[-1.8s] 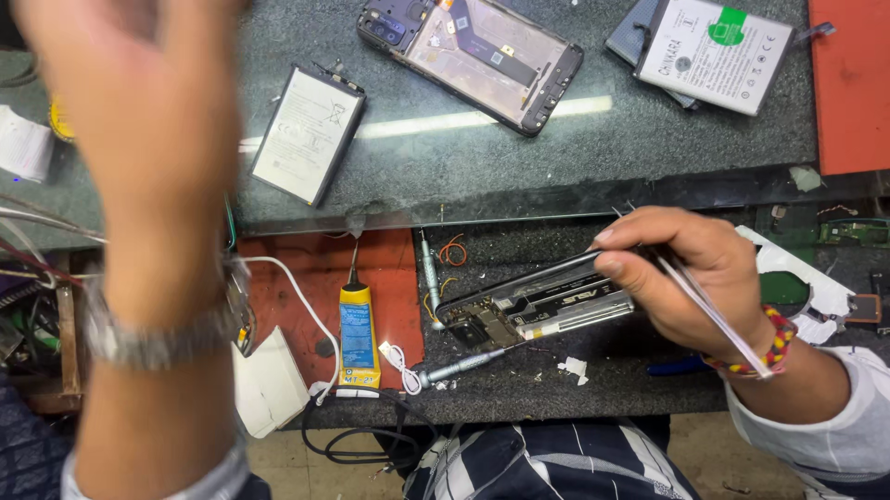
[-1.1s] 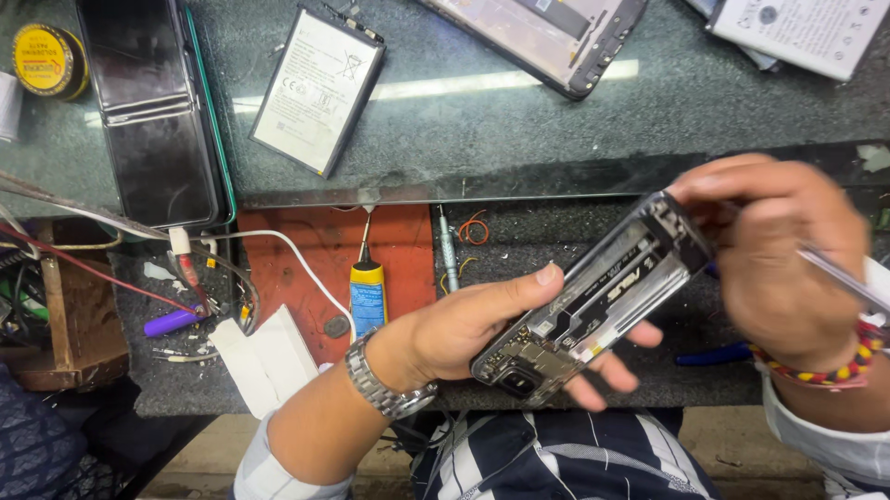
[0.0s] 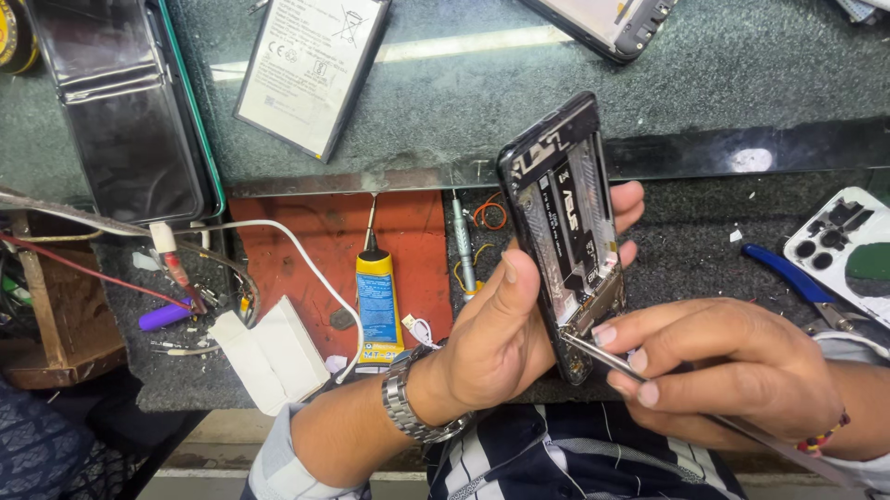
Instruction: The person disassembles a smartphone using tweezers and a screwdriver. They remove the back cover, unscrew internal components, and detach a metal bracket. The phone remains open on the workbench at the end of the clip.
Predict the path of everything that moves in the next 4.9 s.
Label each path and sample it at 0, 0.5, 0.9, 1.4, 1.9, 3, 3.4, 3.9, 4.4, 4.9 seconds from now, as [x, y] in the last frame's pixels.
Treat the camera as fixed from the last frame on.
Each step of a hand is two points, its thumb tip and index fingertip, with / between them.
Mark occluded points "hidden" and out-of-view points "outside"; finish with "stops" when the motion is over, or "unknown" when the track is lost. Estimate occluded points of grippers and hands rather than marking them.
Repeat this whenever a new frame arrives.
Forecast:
opened black ASUS smartphone: [567, 236] [561, 238] [557, 248] [554, 250] [552, 250] [590, 288] [500, 260] [456, 220] [580, 213] [676, 162]
metal tweezers: [702, 410] [648, 381] [655, 381] [653, 393] [653, 386] [830, 295] [767, 275] [632, 366] stops
small black phone bracket: [548, 142] [518, 146] [491, 174] [484, 190] [482, 206] [603, 190] [453, 184] [346, 183] [447, 221] [523, 186]
left hand: [513, 250]/[599, 199] [523, 269]/[578, 192] [549, 303]/[548, 169] [554, 308]/[539, 150] [559, 329]/[532, 147] [507, 257]/[646, 270] [415, 258]/[554, 183] [429, 216]/[466, 134] [552, 259]/[552, 135] [552, 229]/[601, 209]
right hand: [624, 388]/[653, 385] [636, 403]/[646, 388] [625, 400]/[646, 397] [638, 417]/[657, 408] [651, 415]/[658, 398] [800, 275]/[822, 264] [887, 220]/[779, 261] [637, 348]/[587, 259] [749, 182]/[699, 189] [858, 138]/[819, 120]

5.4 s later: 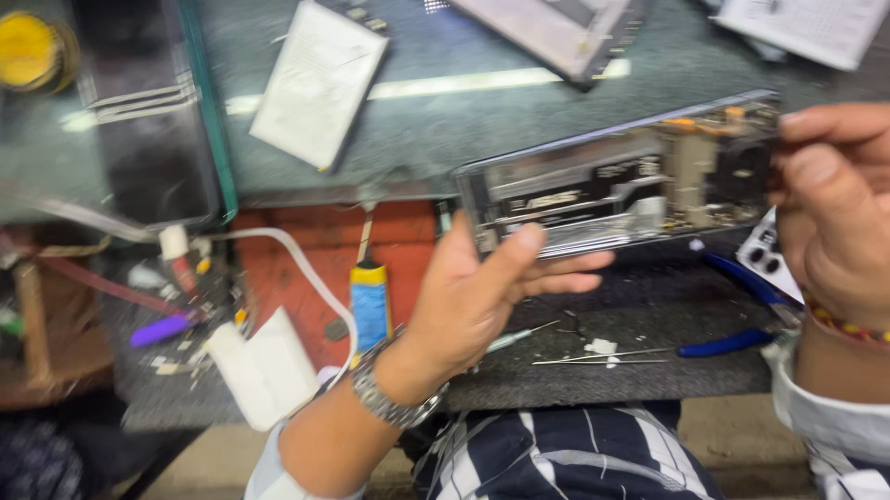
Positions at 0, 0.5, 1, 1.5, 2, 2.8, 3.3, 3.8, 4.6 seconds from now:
opened black ASUS smartphone: [619, 178] [564, 158] [538, 156] [498, 145] [550, 177] [461, 142] [448, 176] [405, 170] [440, 188]
light blue precision screwdriver: hidden hidden hidden hidden hidden hidden hidden [639, 323] [612, 300]
small black phone bracket: [477, 212] [447, 246] [440, 241] [417, 215] [458, 245] [439, 283] [464, 306] [470, 287] [497, 300]
left hand: [530, 222]/[554, 188] [516, 258]/[529, 188] [508, 253]/[522, 165] [470, 216]/[483, 147] [460, 197]/[530, 165] [372, 227]/[431, 108] [362, 179]/[466, 119] [321, 188]/[422, 104] [377, 221]/[468, 136]
right hand: [825, 159]/[801, 148] outside [806, 318]/[848, 238] [793, 319]/[827, 236] [745, 310]/[779, 231] [571, 379]/[564, 349] [516, 296]/[518, 290] [672, 332]/[630, 316] [642, 314]/[618, 278]

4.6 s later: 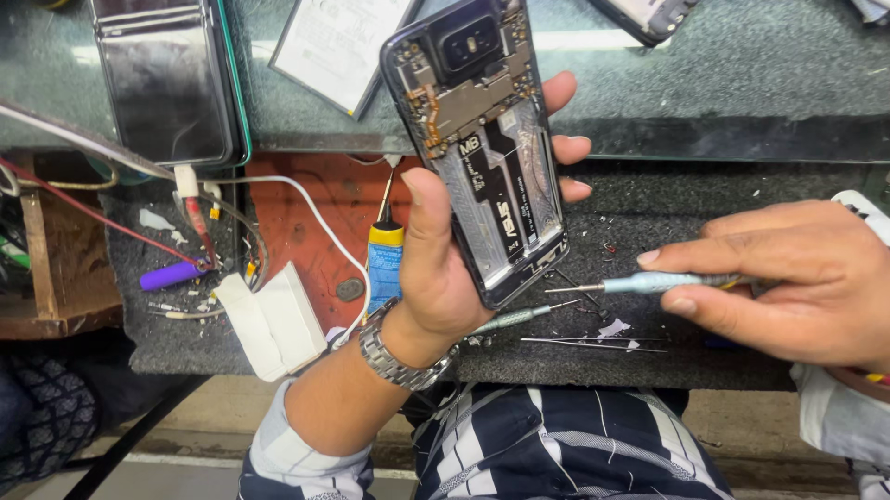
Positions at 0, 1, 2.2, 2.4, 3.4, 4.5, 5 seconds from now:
opened black ASUS smartphone: [478, 146] [484, 166] [466, 160] [461, 162] [475, 165] [472, 174] [469, 174]
light blue precision screwdriver: [647, 283] [634, 309] [619, 263] stops
light blue precision screwdriver: [515, 318] [515, 318] [698, 296] [668, 290] [640, 289] [625, 286] [611, 284]
small black phone bracket: [528, 274] [517, 279] [520, 283] [516, 283] [512, 266] stops
left hand: [409, 176]/[512, 91] [453, 207]/[504, 136] [415, 187]/[502, 116] [425, 217]/[496, 124] [483, 260]/[497, 146] [482, 272]/[478, 131] [478, 265]/[483, 140]
right hand: [673, 301]/[651, 261] [657, 317]/[626, 289] [684, 319]/[696, 289] [660, 309]/[671, 280] [624, 309]/[641, 280] [636, 321]/[629, 295] [631, 308]/[615, 269]

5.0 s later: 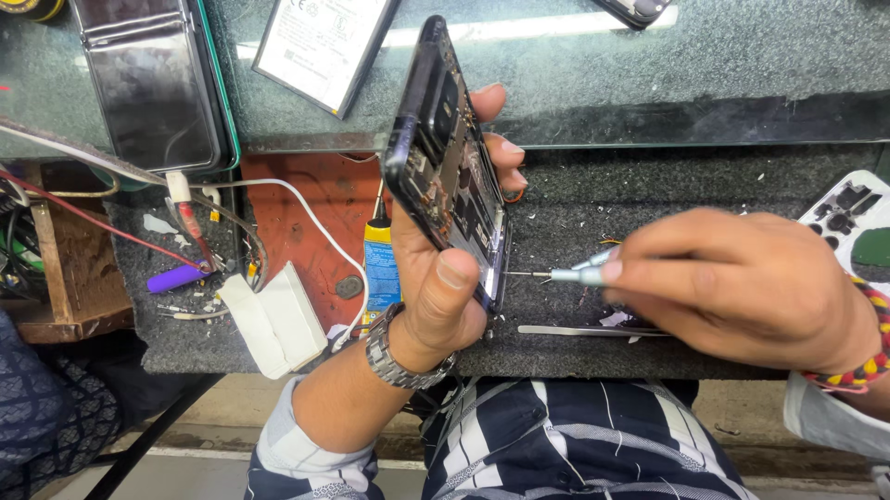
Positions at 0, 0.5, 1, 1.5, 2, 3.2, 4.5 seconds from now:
opened black ASUS smartphone: [449, 169] [442, 166] [438, 163] [426, 157] [401, 147] [441, 160] [435, 159]
light blue precision screwdriver: [605, 276] [607, 278] [609, 278] [614, 278] [622, 257] [620, 244] [622, 248]
left hand: [457, 263]/[466, 134] [449, 258]/[463, 126] [439, 255]/[468, 131] [425, 250]/[454, 118] [338, 197]/[424, 103] [419, 242]/[475, 113] [406, 237]/[475, 114]
right hand: [629, 301]/[609, 262] [611, 312]/[615, 266] [615, 311]/[613, 266] [637, 304]/[633, 281] [635, 276]/[647, 247] [627, 265]/[631, 229] [630, 262]/[639, 231]

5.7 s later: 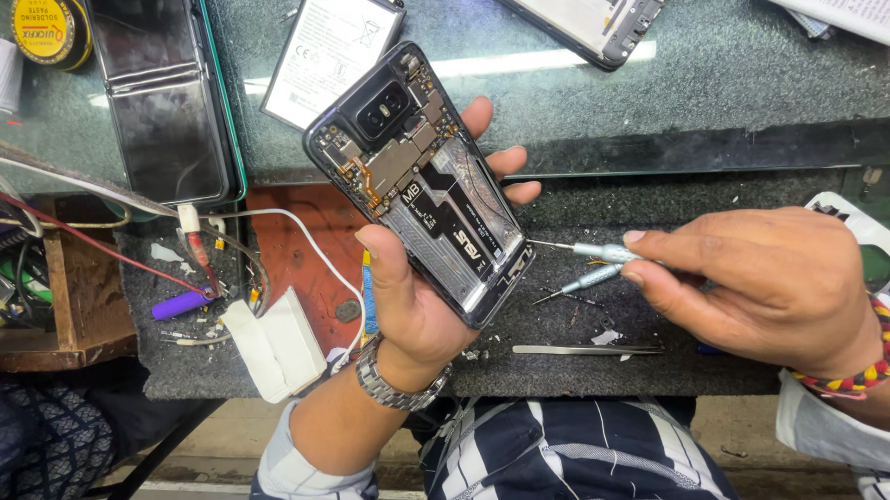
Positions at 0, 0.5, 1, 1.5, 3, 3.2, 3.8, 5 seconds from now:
opened black ASUS smartphone: [421, 185] [449, 193] [454, 195] [452, 195] [452, 194] [449, 193] [445, 190] [494, 208]
light blue precision screwdriver: [620, 254] [621, 254] [601, 249] [604, 249] [613, 259] [606, 251] [614, 276] [596, 302]
small black phone bracket: [502, 283] [505, 281] [506, 281] [503, 281] [503, 283] [502, 282] [504, 286] [523, 307]
left hand: [359, 232]/[432, 121] [427, 272]/[456, 135] [435, 270]/[463, 135] [437, 271]/[469, 139] [429, 273]/[464, 135] [427, 272]/[461, 133] [408, 255]/[462, 133] [449, 256]/[526, 161]
right hand: [632, 272]/[640, 240] [618, 286]/[611, 226] [619, 289]/[603, 243] [621, 291]/[613, 236] [616, 286]/[605, 230] [622, 275]/[619, 240] [614, 310]/[606, 250] [572, 316]/[568, 272]

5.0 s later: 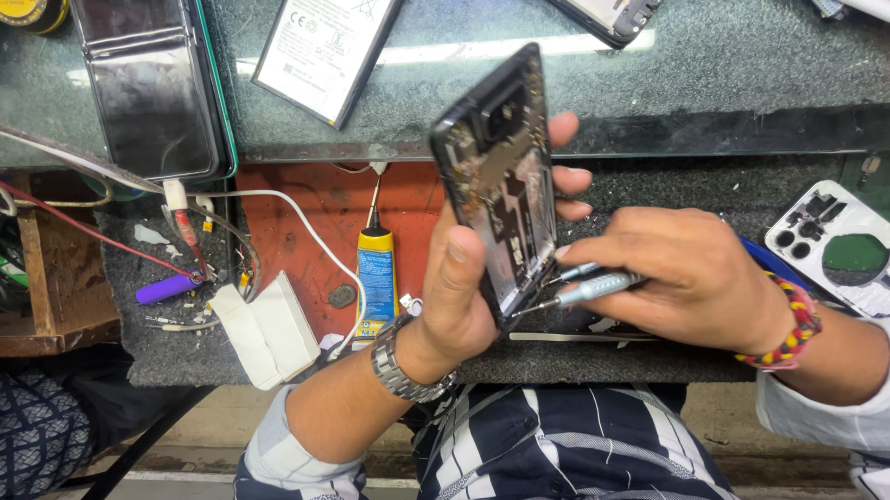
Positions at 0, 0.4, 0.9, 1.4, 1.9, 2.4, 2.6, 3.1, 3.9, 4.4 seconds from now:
opened black ASUS smartphone: [501, 187] [420, 161] [418, 160] [420, 161] [435, 171] [433, 170] [426, 166] [440, 169] [523, 213] [475, 184]
light blue precision screwdriver: [598, 287] [602, 271] [602, 268] [604, 269] [601, 271] [591, 274] [572, 275] [561, 290] [573, 279] [582, 272]
small black phone bracket: [528, 290] [496, 263] [495, 262] [496, 264] [492, 263] [493, 266] [496, 269] [509, 280] [542, 306] [573, 296]
left hand: [455, 235]/[532, 140] [381, 220]/[442, 105] [387, 232]/[434, 111] [396, 239]/[437, 110] [434, 272]/[441, 119] [430, 262]/[437, 111] [409, 253]/[443, 114] [391, 239]/[471, 116] [478, 291]/[565, 174] [420, 238]/[523, 126]
right hand: [574, 302]/[570, 257] [599, 289]/[598, 256] [599, 287]/[603, 256] [601, 286]/[606, 253] [599, 306]/[596, 249] [607, 292]/[606, 270] [600, 291]/[587, 267] [589, 299]/[566, 275] [577, 301]/[576, 270] [619, 283]/[618, 243]

